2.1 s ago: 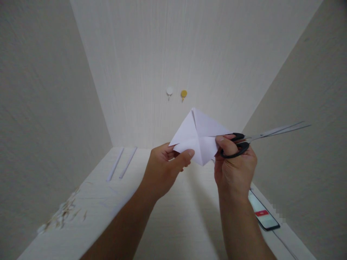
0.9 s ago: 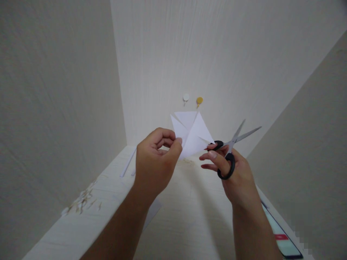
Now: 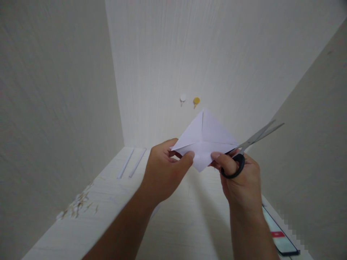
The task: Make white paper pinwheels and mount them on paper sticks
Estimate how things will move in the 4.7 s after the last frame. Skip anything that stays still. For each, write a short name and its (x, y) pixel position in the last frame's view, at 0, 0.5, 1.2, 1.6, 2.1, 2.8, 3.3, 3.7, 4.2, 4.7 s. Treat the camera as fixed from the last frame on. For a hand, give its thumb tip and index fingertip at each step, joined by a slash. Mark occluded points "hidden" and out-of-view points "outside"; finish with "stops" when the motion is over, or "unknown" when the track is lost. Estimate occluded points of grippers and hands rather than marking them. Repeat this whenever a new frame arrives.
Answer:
creased white paper square with diagonal cuts: (203, 141) (180, 117) (182, 117) (182, 117) (183, 117) (181, 117) (180, 118) (179, 119) (180, 118) (183, 119)
black-handled scissors: (240, 150) (210, 167) (200, 172) (200, 172) (200, 172) (200, 171) stops
left hand: (196, 154)/(193, 155) (180, 135)/(173, 135) (181, 136)/(175, 137) (182, 135)/(176, 136) (182, 137)/(176, 136) (180, 137)/(181, 152) (179, 137)/(180, 155) (179, 137)/(180, 154) (178, 137)/(181, 156) (181, 138)/(183, 157)
right hand: (211, 152)/(216, 161) (197, 181)/(198, 177) (186, 191)/(199, 190) (185, 191)/(202, 189) (184, 191)/(200, 189) (185, 188)/(205, 189) (184, 185)/(206, 188) (184, 184)/(206, 188) (184, 183)/(206, 189) (183, 179)/(204, 186)

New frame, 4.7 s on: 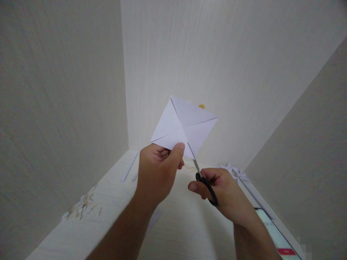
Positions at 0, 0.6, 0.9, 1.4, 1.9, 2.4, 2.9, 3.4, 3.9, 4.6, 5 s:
creased white paper square with diagonal cuts: (183, 127) (184, 128) (187, 130) (188, 130) (188, 131) (190, 131) (189, 134) (172, 156) (171, 161) (184, 148) (190, 166)
black-handled scissors: (200, 175) (200, 174) (200, 173) (200, 172) (201, 173) (201, 173) (202, 174) (196, 186) (197, 188) (221, 160) (221, 163)
left hand: (182, 145)/(182, 163) (184, 146)/(183, 165) (186, 147)/(186, 166) (186, 147)/(184, 166) (187, 149)/(187, 167) (188, 149)/(186, 168) (174, 137)/(170, 135) (168, 150)/(167, 148) (170, 156)/(168, 153) (180, 148)/(177, 146) (189, 169)/(188, 165)
right hand: (183, 185)/(204, 194) (183, 184)/(202, 193) (184, 183)/(203, 193) (183, 185)/(205, 192) (184, 183)/(204, 192) (184, 183)/(204, 192) (186, 184)/(206, 193) (184, 202)/(211, 199) (185, 204)/(212, 201) (198, 167)/(201, 170) (204, 174)/(211, 183)

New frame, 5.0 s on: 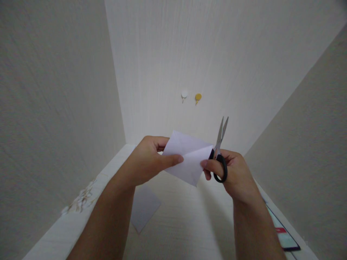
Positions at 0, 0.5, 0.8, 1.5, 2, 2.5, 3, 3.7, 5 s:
creased white paper square with diagonal cuts: (187, 156) (187, 152) (185, 147) (175, 138) (183, 187) hidden hidden hidden outside
black-handled scissors: (218, 152) (219, 149) (217, 151) (194, 168) (185, 220) outside stops
left hand: (185, 159)/(185, 155) (189, 153)/(189, 152) (187, 149)/(186, 145) (179, 136)/(174, 135) (190, 188)/(182, 177) unknown
right hand: (201, 163)/(208, 172) (199, 155)/(202, 163) (197, 158)/(201, 164) (185, 178)/(195, 181) (190, 228)/(194, 229) unknown

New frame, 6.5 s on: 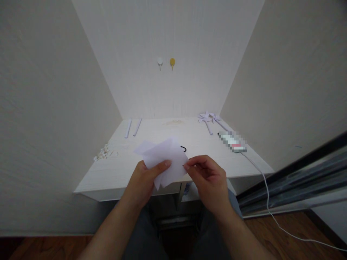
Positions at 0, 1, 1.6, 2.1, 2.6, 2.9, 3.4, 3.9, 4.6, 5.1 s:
creased white paper square with diagonal cuts: (168, 161) (165, 164) (166, 163) (166, 164) (173, 173) (170, 161) (165, 161) stops
left hand: (173, 160)/(172, 157) (171, 163)/(168, 158) (171, 162)/(169, 160) (171, 163)/(168, 163) (176, 173)/(174, 172) (170, 163)/(164, 155) (167, 162)/(166, 158) (170, 164)/(168, 161) (170, 162)/(169, 163) (170, 161)/(169, 163)
right hand: (185, 165)/(188, 166) (186, 176)/(188, 174) (186, 174)/(189, 172) (183, 179)/(191, 175) (188, 166)/(194, 162) (190, 162)/(197, 162) (191, 178)/(187, 174) (191, 179)/(182, 179) (185, 177)/(183, 177) (182, 175)/(185, 173)

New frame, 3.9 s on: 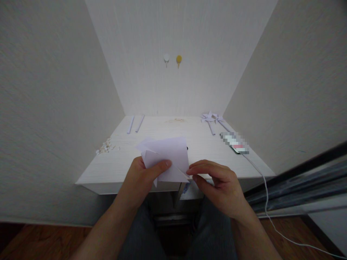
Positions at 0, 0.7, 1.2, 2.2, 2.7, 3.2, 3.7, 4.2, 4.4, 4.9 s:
left hand: (173, 160)/(171, 157) (174, 157)/(172, 159) (174, 156)/(173, 159) (173, 157)/(173, 158) (171, 156)/(169, 157) (170, 158)/(168, 160) (172, 154)/(170, 150) (169, 153)/(169, 151) (172, 155)/(171, 152) (173, 156)/(172, 156)
right hand: (193, 176)/(185, 175) (188, 174)/(186, 174) (186, 171)/(188, 170) (185, 171)/(190, 170) (185, 172)/(191, 171) (189, 165)/(197, 161) (188, 158)/(196, 159) (190, 172)/(186, 173) (188, 174)/(183, 175) (188, 170)/(188, 169)

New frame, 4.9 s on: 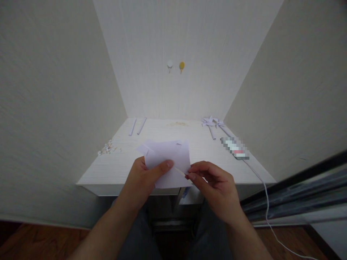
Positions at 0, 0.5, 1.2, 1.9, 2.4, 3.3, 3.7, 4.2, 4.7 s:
creased white paper square with diagonal cuts: (169, 163) (171, 164) (170, 163) (167, 162) (166, 162) (159, 183) (145, 189) (137, 173) (148, 135)
left hand: (175, 160)/(173, 159) (175, 160)/(174, 161) (175, 160)/(173, 160) (170, 159)/(168, 160) (171, 159)/(169, 158) (166, 181)/(163, 176) (150, 186)/(148, 183) (138, 169)/(136, 164) (152, 130)/(147, 129)
right hand: (189, 174)/(189, 173) (187, 170)/(191, 170) (185, 168)/(189, 165) (181, 172)/(183, 170) (181, 171)/(183, 169) (179, 190)/(187, 185) (161, 190)/(169, 185) (179, 150)/(181, 149) (179, 148)/(181, 147)

